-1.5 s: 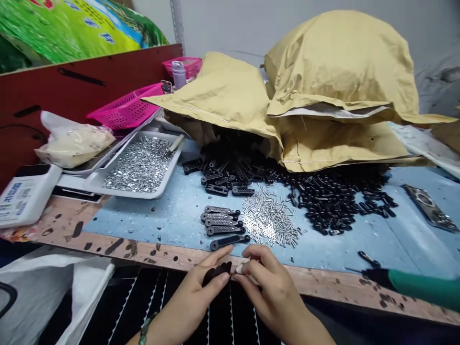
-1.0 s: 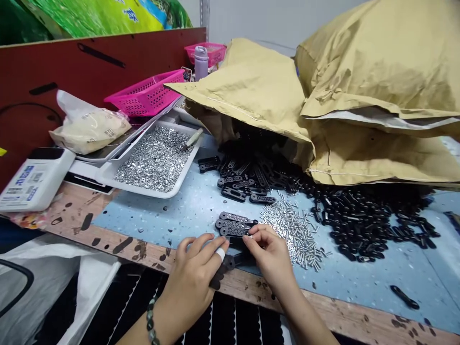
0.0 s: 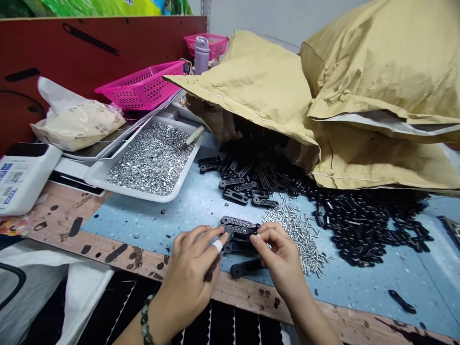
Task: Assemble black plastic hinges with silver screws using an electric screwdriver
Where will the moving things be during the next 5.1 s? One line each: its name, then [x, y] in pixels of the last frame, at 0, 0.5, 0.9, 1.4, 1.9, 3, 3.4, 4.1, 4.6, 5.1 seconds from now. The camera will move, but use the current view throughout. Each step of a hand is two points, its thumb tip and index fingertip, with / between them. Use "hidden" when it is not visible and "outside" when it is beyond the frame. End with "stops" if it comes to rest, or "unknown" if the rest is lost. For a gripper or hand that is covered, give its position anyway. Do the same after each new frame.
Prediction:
stack of black plastic strips: [213, 268] [218, 271] [219, 271] [223, 270] [199, 245] [216, 258] [216, 259] [217, 248] stops
left hand: [214, 255]/[232, 233] [212, 263]/[233, 242] [213, 264]/[235, 241] [215, 261]/[237, 240] [206, 240]/[222, 218] [212, 250]/[233, 228] [211, 252]/[233, 228] [219, 238]/[234, 215] [215, 243]/[233, 221] [219, 241]/[234, 219]
right hand: [254, 235]/[257, 249] [249, 233]/[254, 247] [249, 233]/[253, 247] [247, 233]/[254, 246] [242, 238]/[244, 246] [240, 226]/[247, 236] [239, 224]/[247, 235] [249, 217]/[251, 228] [242, 214]/[247, 227] [242, 214]/[246, 227]

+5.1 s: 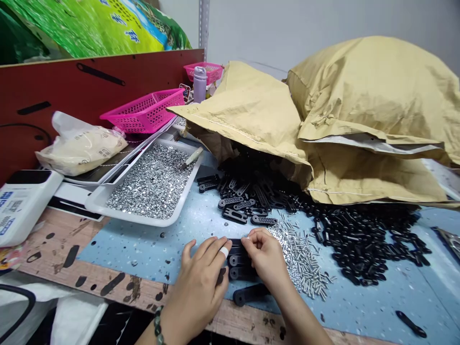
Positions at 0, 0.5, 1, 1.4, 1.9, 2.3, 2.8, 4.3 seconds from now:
bunch of black plastic hinges: [241, 263] [241, 263] [248, 268] [246, 262] [246, 272] [232, 282] [230, 286] [227, 268]
left hand: [221, 265]/[236, 241] [216, 270]/[236, 243] [248, 304]/[241, 238] [227, 284]/[243, 246] [247, 292]/[241, 252] [216, 259]/[212, 246] [208, 285]/[238, 243] [219, 340]/[240, 304]
right hand: [243, 235]/[247, 248] [244, 237]/[249, 247] [257, 270]/[264, 242] [240, 284]/[244, 254] [289, 302]/[286, 259] [247, 237]/[244, 256] [232, 284]/[218, 273] [256, 289]/[250, 284]

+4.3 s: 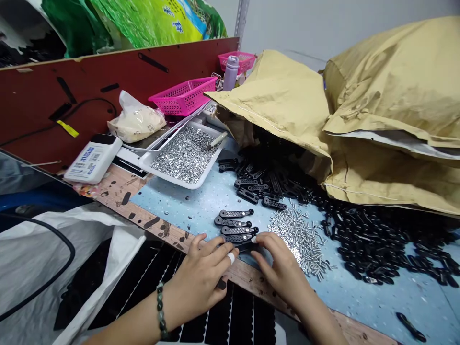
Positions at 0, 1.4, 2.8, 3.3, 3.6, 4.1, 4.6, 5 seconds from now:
black plastic hinge: hidden hidden [238, 267] [237, 257] [236, 251] [246, 250] [245, 266] [246, 269]
left hand: [223, 274]/[243, 255] [220, 262]/[233, 242] [243, 267]/[233, 286] [239, 258]/[229, 280] [241, 257]/[250, 243] [238, 254]/[245, 251] [242, 277]/[248, 254] [241, 270]/[247, 264]
right hand: [258, 248]/[253, 244] [239, 234]/[239, 236] [255, 279]/[251, 290] [260, 266]/[242, 261] [259, 255]/[257, 244] [261, 257]/[262, 230] [259, 270]/[264, 261] [254, 280]/[259, 264]

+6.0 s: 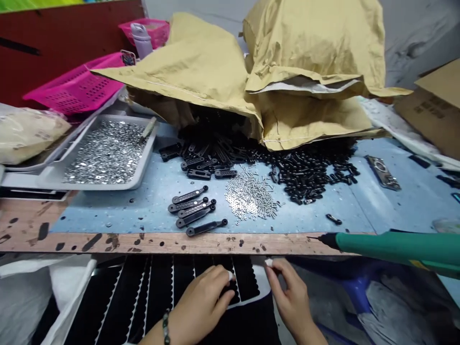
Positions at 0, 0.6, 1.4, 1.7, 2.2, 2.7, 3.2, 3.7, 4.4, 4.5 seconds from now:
stack of black plastic strips: hidden [266, 261] [291, 273] [253, 280] [181, 249] [177, 245] [180, 241] [140, 228] [165, 240] [165, 240]
left hand: [230, 288]/[238, 283] [254, 275]/[259, 262] [258, 272]/[258, 267] [262, 282]/[271, 290] [190, 247]/[194, 228] [171, 244]/[184, 220] [167, 242]/[185, 216] [146, 221]/[154, 201] [162, 237]/[173, 214] [162, 237]/[172, 213]
right hand: [267, 267]/[263, 264] [263, 260]/[260, 262] [302, 271]/[286, 274] [254, 288]/[252, 267] [206, 249]/[198, 248] [194, 205]/[201, 214] [196, 205]/[202, 212] [177, 211]/[180, 219] [183, 200]/[190, 211] [183, 201]/[190, 212]

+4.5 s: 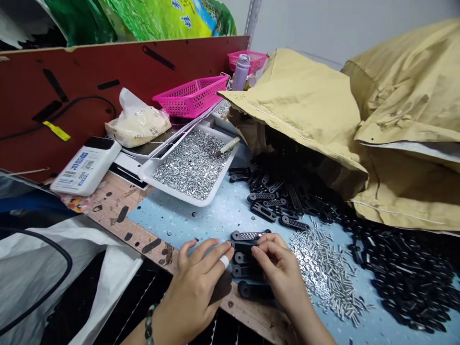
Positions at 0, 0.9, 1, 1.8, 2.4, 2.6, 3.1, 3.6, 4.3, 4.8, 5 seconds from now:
bunch of black plastic hinges: [248, 260] [248, 260] [248, 260] [248, 260] [248, 260] [248, 260] [248, 260] [248, 260] [256, 263] [252, 258] [262, 258]
stack of black plastic strips: [222, 286] [228, 261] [217, 252] [236, 271] [218, 274] [193, 285] [210, 199] [210, 205] [211, 198] stops
left hand: [217, 277]/[236, 253] [225, 263]/[241, 236] [223, 256]/[236, 228] [231, 260]/[246, 237] [211, 300]/[236, 267] [198, 324]/[215, 274] [199, 238]/[204, 203] [202, 229]/[207, 200] [250, 295]/[245, 224] [250, 284]/[262, 245] [248, 285]/[260, 246]
right hand: [254, 245]/[256, 261] [246, 257]/[244, 245] [248, 261]/[244, 269] [258, 229]/[261, 241] [209, 283]/[205, 268] [191, 270]/[189, 281] [212, 196]/[212, 201] [232, 202]/[230, 197] [291, 252]/[292, 224] [250, 267]/[271, 245] [246, 295]/[258, 267]

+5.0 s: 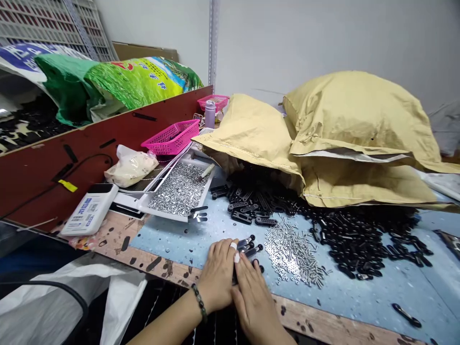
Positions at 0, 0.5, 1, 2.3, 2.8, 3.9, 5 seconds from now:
bunch of black plastic hinges: [246, 255] [245, 262] [251, 250] outside hidden hidden hidden
handful of black plastic hinge parts: [266, 221] [266, 221] [266, 221] [266, 221] [259, 224] [257, 263] [233, 228]
left hand: [236, 277]/[241, 244] [245, 282]/[243, 240] [251, 263]/[252, 238] outside/[66, 308] [222, 293]/[228, 264] [266, 266]/[262, 266] [241, 229]/[235, 234]
right hand: [235, 284]/[238, 256] [261, 270]/[262, 245] [261, 271]/[254, 249] unknown

